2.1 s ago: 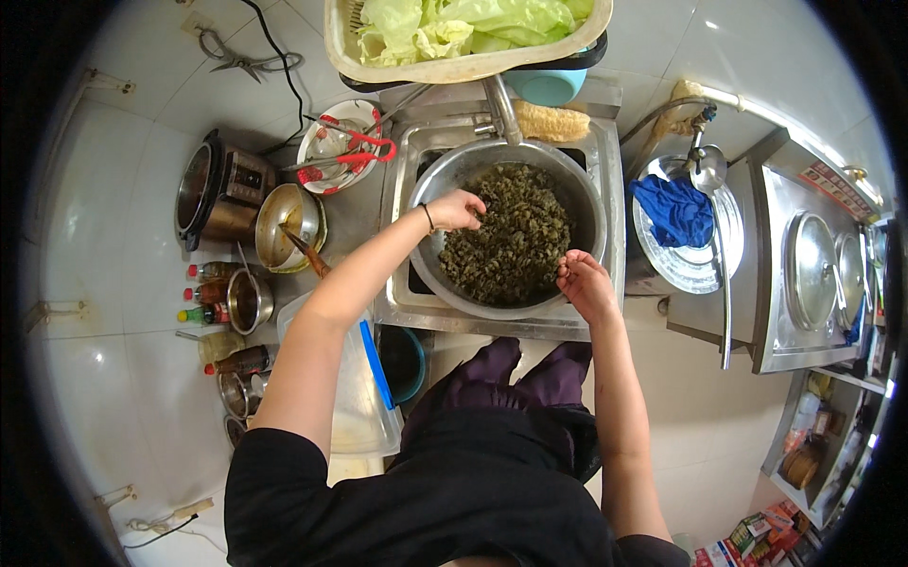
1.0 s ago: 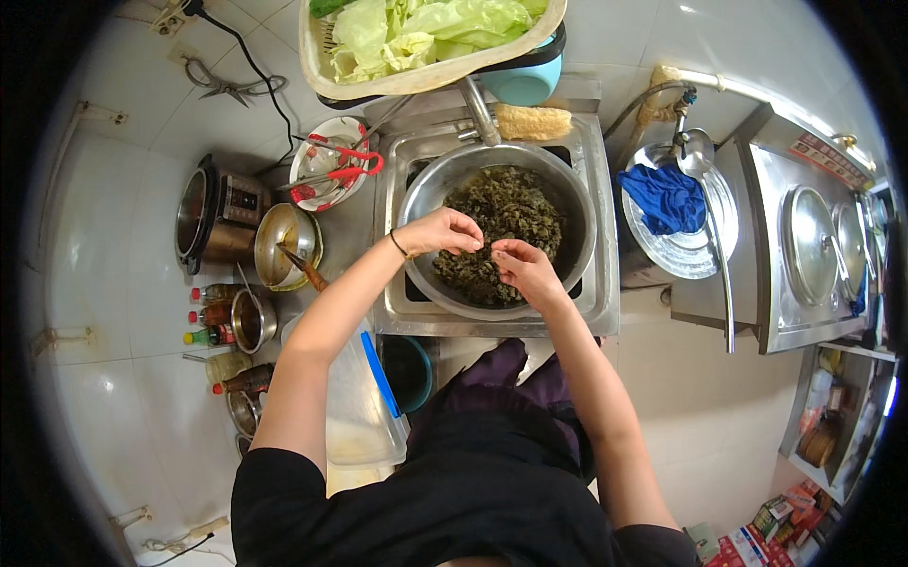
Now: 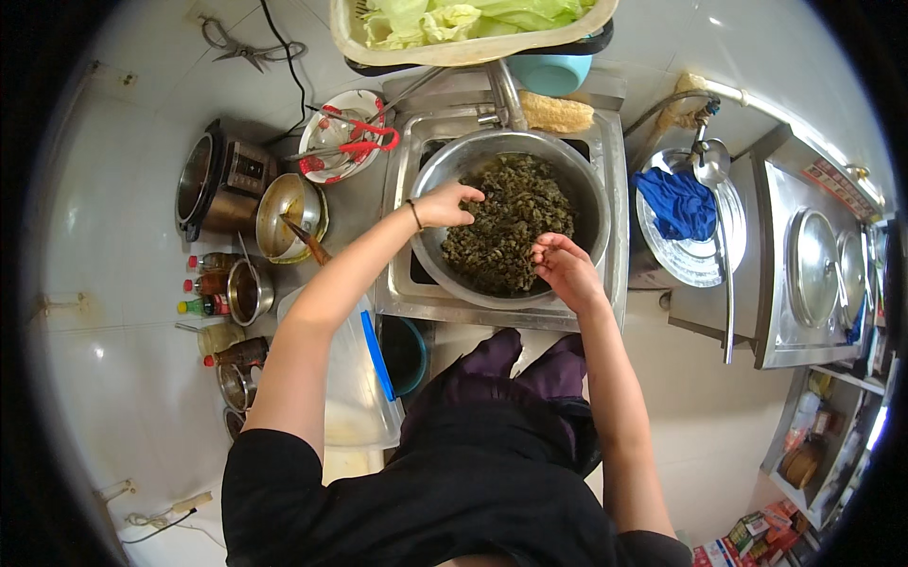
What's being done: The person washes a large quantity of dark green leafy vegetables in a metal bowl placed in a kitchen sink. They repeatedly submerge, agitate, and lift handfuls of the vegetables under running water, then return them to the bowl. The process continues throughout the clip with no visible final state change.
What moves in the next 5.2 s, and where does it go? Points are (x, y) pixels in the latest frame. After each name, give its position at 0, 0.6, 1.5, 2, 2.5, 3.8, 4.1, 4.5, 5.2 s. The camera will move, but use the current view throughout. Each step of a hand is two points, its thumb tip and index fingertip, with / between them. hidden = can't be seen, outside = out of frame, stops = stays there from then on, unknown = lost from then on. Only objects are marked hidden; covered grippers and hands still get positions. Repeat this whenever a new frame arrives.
left hand: (473, 221)/(483, 202) (507, 279)/(501, 246) (481, 204)/(488, 161) (459, 237)/(461, 238) (457, 241)/(464, 240) (536, 220)/(510, 193) (525, 240)/(532, 222) (492, 191)/(504, 178) (509, 269)/(551, 268)
right hand: (549, 254)/(543, 240) (564, 259)/(559, 252) (566, 256)/(562, 252) (556, 259)/(552, 255) (528, 254)/(527, 255) (561, 259)/(562, 261) (570, 263)/(571, 262) stops

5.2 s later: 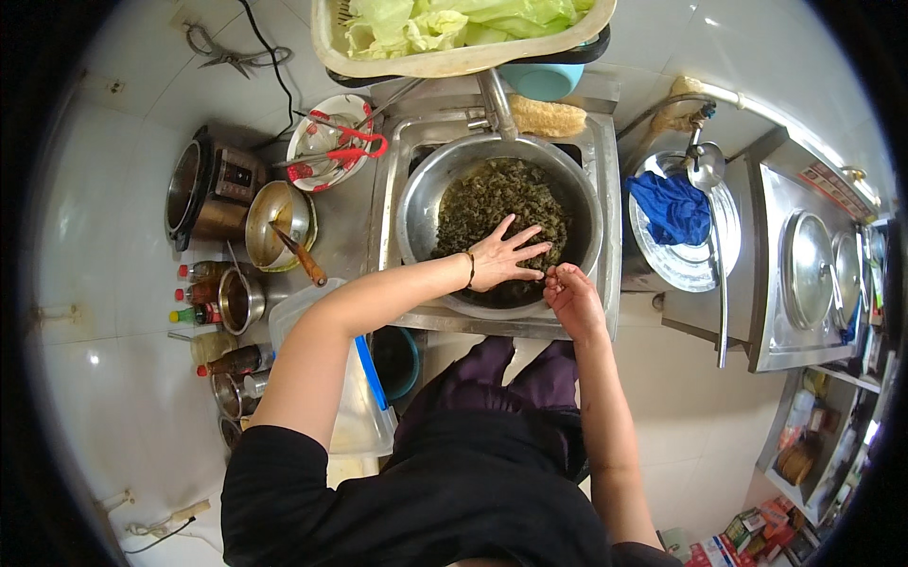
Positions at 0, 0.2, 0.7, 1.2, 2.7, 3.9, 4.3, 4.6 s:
left hand: (501, 276)/(543, 275) (507, 266)/(538, 267) (505, 191)/(521, 178) (497, 166)/(492, 152) (514, 238)/(517, 212) (517, 257)/(522, 252) (516, 259)/(516, 250) (518, 265)/(520, 255)
right hand: (563, 269)/(561, 268) (561, 270)/(561, 270) (558, 269)/(559, 270) (557, 268)/(558, 269) (568, 273)/(569, 270) (574, 275)/(575, 269) (556, 269)/(556, 261) (537, 255)/(536, 254)

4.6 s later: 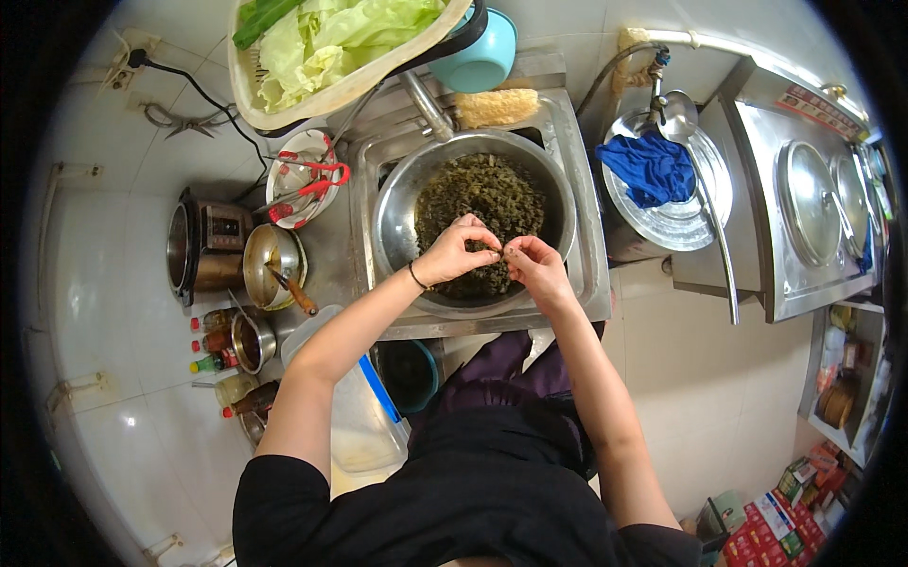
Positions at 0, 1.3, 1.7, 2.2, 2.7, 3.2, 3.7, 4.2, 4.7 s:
chopped dark green leafy vegetables: (480, 213) (480, 232) (483, 225) (486, 225) (483, 225) (483, 224) (481, 219) (489, 224) (488, 225)
left hand: (495, 261)/(495, 250) (515, 225)/(509, 196) (469, 278)/(439, 225) (481, 261)/(479, 243) (475, 251)/(475, 237) (465, 276)/(471, 270) (504, 285)/(517, 276) (436, 204)/(441, 195) (480, 245)/(461, 222)
right hand: (510, 247)/(510, 246) (550, 256)/(550, 251) stops

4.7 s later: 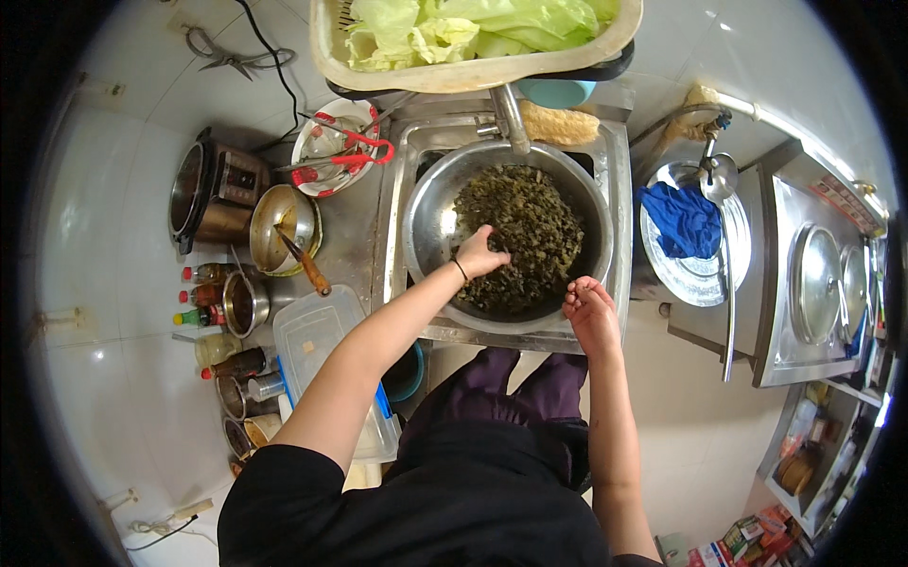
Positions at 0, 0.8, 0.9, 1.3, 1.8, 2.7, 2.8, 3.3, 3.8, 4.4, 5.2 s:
left hand: (506, 256)/(490, 228) (506, 190)/(483, 173) (519, 195)/(497, 178) (516, 248)/(523, 222) (463, 254)/(485, 239) (472, 264)/(476, 252) (475, 281)/(475, 270) (474, 274)/(472, 273) (483, 282)/(483, 279) (511, 302)/(509, 297) (516, 295)/(533, 286)
right hand: (582, 288)/(582, 284) (585, 291)/(584, 286) (584, 291)/(584, 287) (582, 289)/(582, 286) (582, 289)/(582, 284) (582, 287)/(582, 283) (582, 287)/(582, 283) (581, 287)/(581, 283) (566, 290)/(565, 284) (522, 296)/(522, 294) (574, 284)/(573, 285)

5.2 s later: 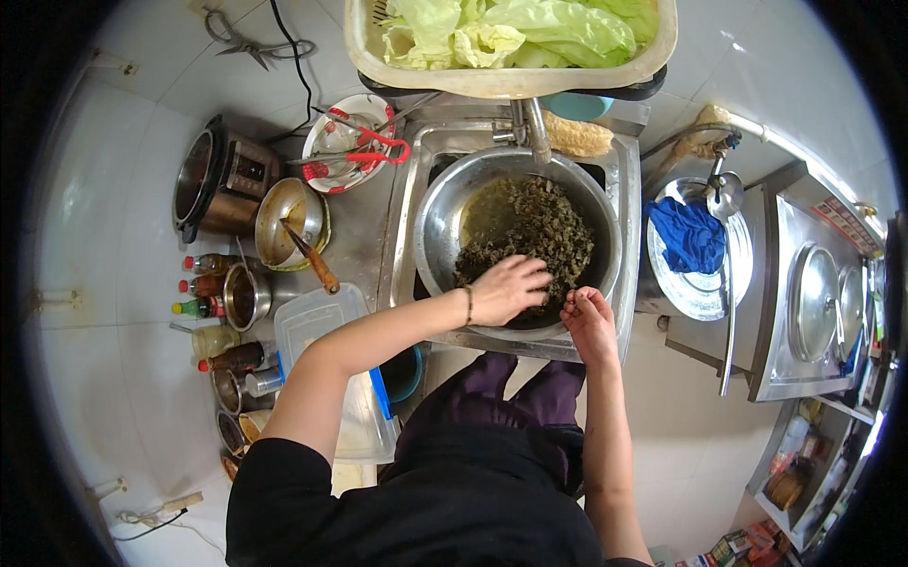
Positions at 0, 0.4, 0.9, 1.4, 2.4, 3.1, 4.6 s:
left hand: (523, 301)/(540, 294) (499, 252)/(519, 255) (478, 201)/(496, 193) (482, 220)/(499, 197) (497, 261)/(506, 240) (543, 281)/(552, 249) (485, 297)/(509, 284)

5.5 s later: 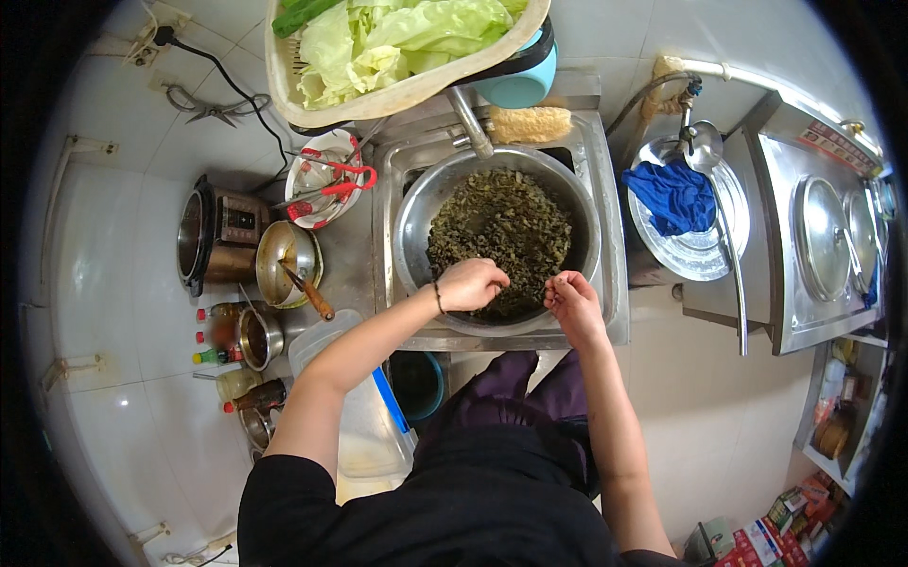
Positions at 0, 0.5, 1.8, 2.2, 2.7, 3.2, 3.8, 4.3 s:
left hand: (493, 287)/(501, 279) (500, 282)/(499, 271) (489, 265)/(488, 260) (494, 299)/(514, 280) (472, 254)/(499, 247) (442, 197)/(460, 178) (465, 182)/(473, 167) (507, 203)/(510, 185)

